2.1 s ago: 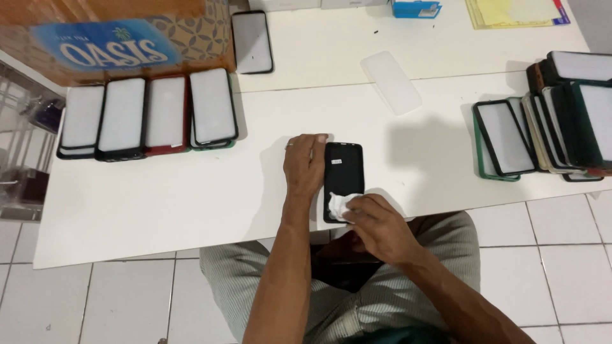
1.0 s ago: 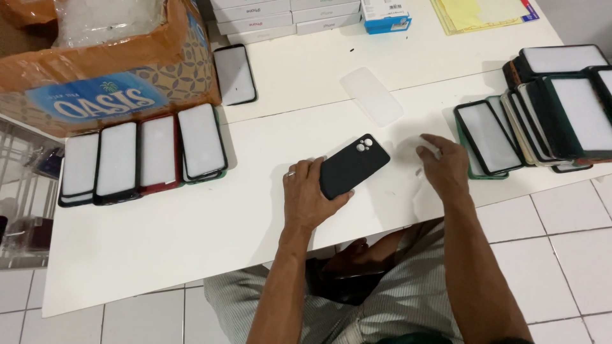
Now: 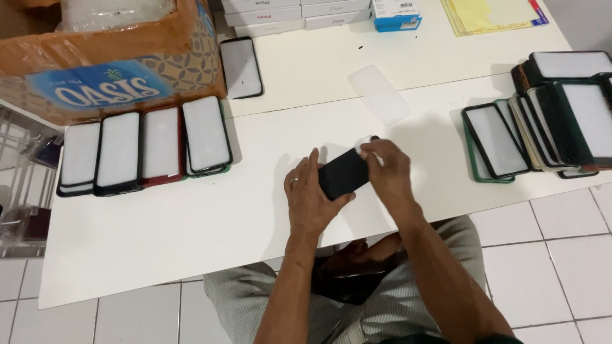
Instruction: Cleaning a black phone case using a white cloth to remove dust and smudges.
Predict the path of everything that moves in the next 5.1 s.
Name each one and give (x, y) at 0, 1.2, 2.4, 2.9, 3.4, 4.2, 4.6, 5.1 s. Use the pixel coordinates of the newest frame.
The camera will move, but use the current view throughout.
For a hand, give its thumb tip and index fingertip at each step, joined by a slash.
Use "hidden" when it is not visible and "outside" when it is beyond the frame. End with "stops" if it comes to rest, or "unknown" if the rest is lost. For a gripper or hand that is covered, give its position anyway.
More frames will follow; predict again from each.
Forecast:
black phone case: (347, 171) (352, 169) (358, 170) (354, 173) (359, 171) (346, 158) (351, 157) (337, 164)
white cloth: (362, 147) (368, 135) (394, 159) (369, 144) (384, 151) (406, 143) (402, 139) (330, 151)
left hand: (353, 197)/(315, 151) (352, 196)/(321, 156) (348, 200)/(321, 157) (350, 199)/(324, 162) (351, 199)/(327, 166) (327, 162)/(313, 164) (360, 194)/(333, 170) (347, 187)/(334, 176)
right hand: (363, 152)/(361, 146) (369, 134)/(371, 131) (398, 163)/(398, 159) (368, 142)/(371, 141) (391, 151)/(388, 150) (410, 145)/(410, 143) (406, 143)/(408, 141) (337, 146)/(337, 149)

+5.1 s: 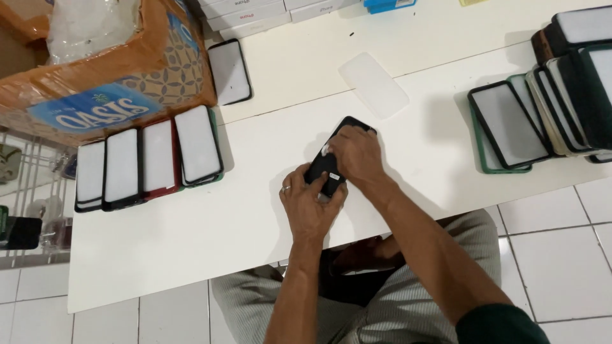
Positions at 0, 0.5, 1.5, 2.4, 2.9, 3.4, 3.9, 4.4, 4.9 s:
black phone case: (330, 164) (331, 164) (314, 147) (306, 149) (302, 149) (323, 148) (325, 150) (317, 151) (315, 152)
white cloth: (326, 150) (332, 142) (382, 143) (383, 147) (383, 146) (339, 162) (340, 169) (331, 169) (343, 160)
left hand: (342, 188)/(328, 177) (341, 189)/(326, 177) (305, 180)/(305, 170) (303, 176)/(305, 171) (298, 176)/(300, 172) (321, 183)/(320, 168) (320, 183)/(321, 168) (308, 178)/(309, 171) (307, 177)/(309, 171)
right hand: (332, 145)/(333, 147) (333, 148)/(337, 155) (377, 146)/(381, 133) (377, 146)/(378, 137) (377, 146)/(380, 136) (334, 148)/(337, 166) (339, 158)/(335, 177) (331, 172)/(330, 165) (352, 161)/(348, 159)

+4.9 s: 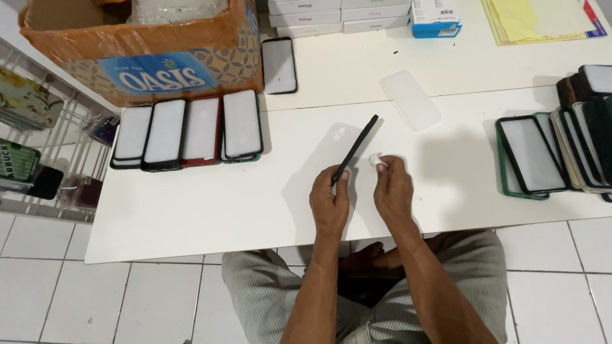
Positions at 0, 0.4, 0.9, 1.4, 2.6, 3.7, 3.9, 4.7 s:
black phone case: (355, 149) (355, 149) (355, 149) (357, 149) (362, 134) (374, 140) (372, 140) (355, 158)
white cloth: (376, 162) (386, 166) (384, 164) (388, 166) (385, 164) (389, 164) (389, 165) (405, 169)
left hand: (344, 171)/(345, 166) (343, 170)/(345, 167) (344, 171)/(344, 168) (346, 173)/(345, 168) (351, 156)/(363, 145) (339, 153)/(349, 148) (337, 152)/(347, 148) (314, 148)/(323, 135)
right hand: (385, 165)/(380, 162) (379, 167)/(396, 153) (394, 164)/(391, 162) (397, 165)/(393, 163) (393, 163)/(389, 161) (390, 167)/(391, 164) (388, 165)/(389, 166) (410, 174)/(406, 170)

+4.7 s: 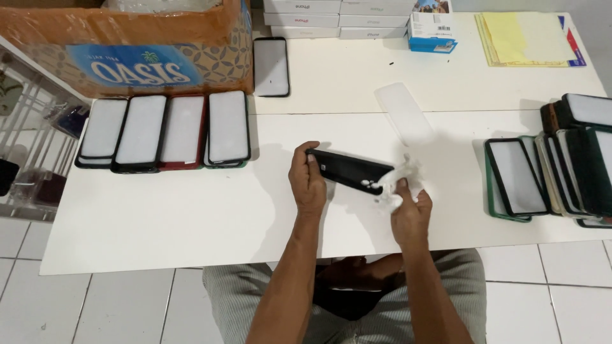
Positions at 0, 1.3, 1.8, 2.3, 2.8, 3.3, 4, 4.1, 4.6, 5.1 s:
black phone case: (350, 171) (352, 174) (370, 158) (360, 146) (360, 169) (355, 165) (351, 156) (355, 156) (358, 170) (355, 163)
white cloth: (399, 183) (380, 154) (390, 154) (355, 185) (370, 168) (395, 153) (356, 189) (359, 185) (397, 159) (363, 194)
left hand: (308, 157)/(318, 145) (369, 185)/(359, 157) (364, 200)/(373, 159) (357, 185)/(354, 158) (353, 187)/(361, 161) (347, 180)/(345, 167) (343, 180)/(332, 158) (347, 182)/(335, 158) (356, 190)/(344, 161) (343, 170)/(353, 169)
right hand: (403, 189)/(399, 185) (372, 157)/(386, 153) (380, 148)/(382, 145) (346, 185)/(354, 183) (364, 153)/(369, 160) (402, 136)/(418, 136) (350, 181)/(359, 176) (355, 175)/(363, 172) (399, 132)/(406, 126) (364, 192)/(370, 186)

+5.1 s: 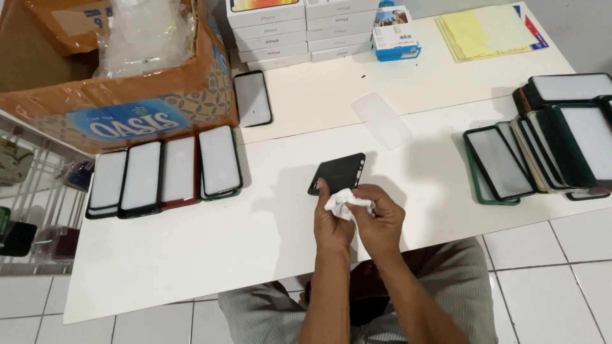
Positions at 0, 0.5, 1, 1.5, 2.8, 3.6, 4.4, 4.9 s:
black phone case: (338, 174) (329, 182) (351, 187) (345, 201) (344, 173) (342, 165) (366, 161) (349, 174)
white cloth: (346, 203) (386, 194) (369, 208) (355, 188) (380, 172) (333, 165) (388, 193) (359, 205)
left hand: (327, 182)/(337, 180) (344, 189)/(334, 172) (354, 195)/(363, 182) (355, 202)/(365, 195) (325, 182)/(332, 184) (305, 180)/(324, 175) (302, 182)/(337, 170) (341, 197)/(335, 174)
right hand: (347, 201)/(352, 195) (393, 172)/(400, 167) (369, 184)/(371, 177) (353, 185)/(358, 181) (381, 159)/(384, 156) (327, 165)/(330, 165) (377, 184)/(378, 189) (362, 206)/(359, 198)

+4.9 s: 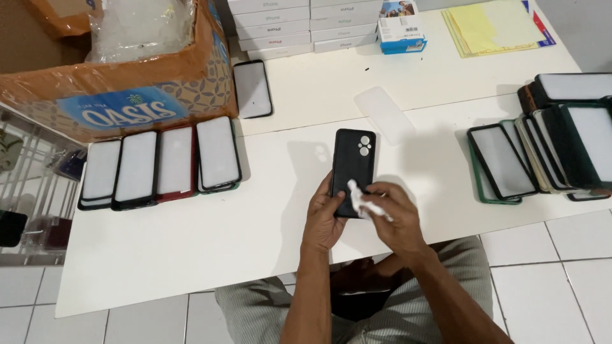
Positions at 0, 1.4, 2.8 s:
black phone case: (353, 170) (331, 136) (330, 143)
white cloth: (363, 203) (369, 153) (369, 153)
translucent white case insert: (384, 115) (384, 114) (331, 141)
left hand: (344, 193)/(338, 169) (330, 150)/(320, 136) (315, 146)/(322, 141)
right hand: (365, 203)/(363, 195) (382, 140)/(405, 120) (338, 167)/(348, 150)

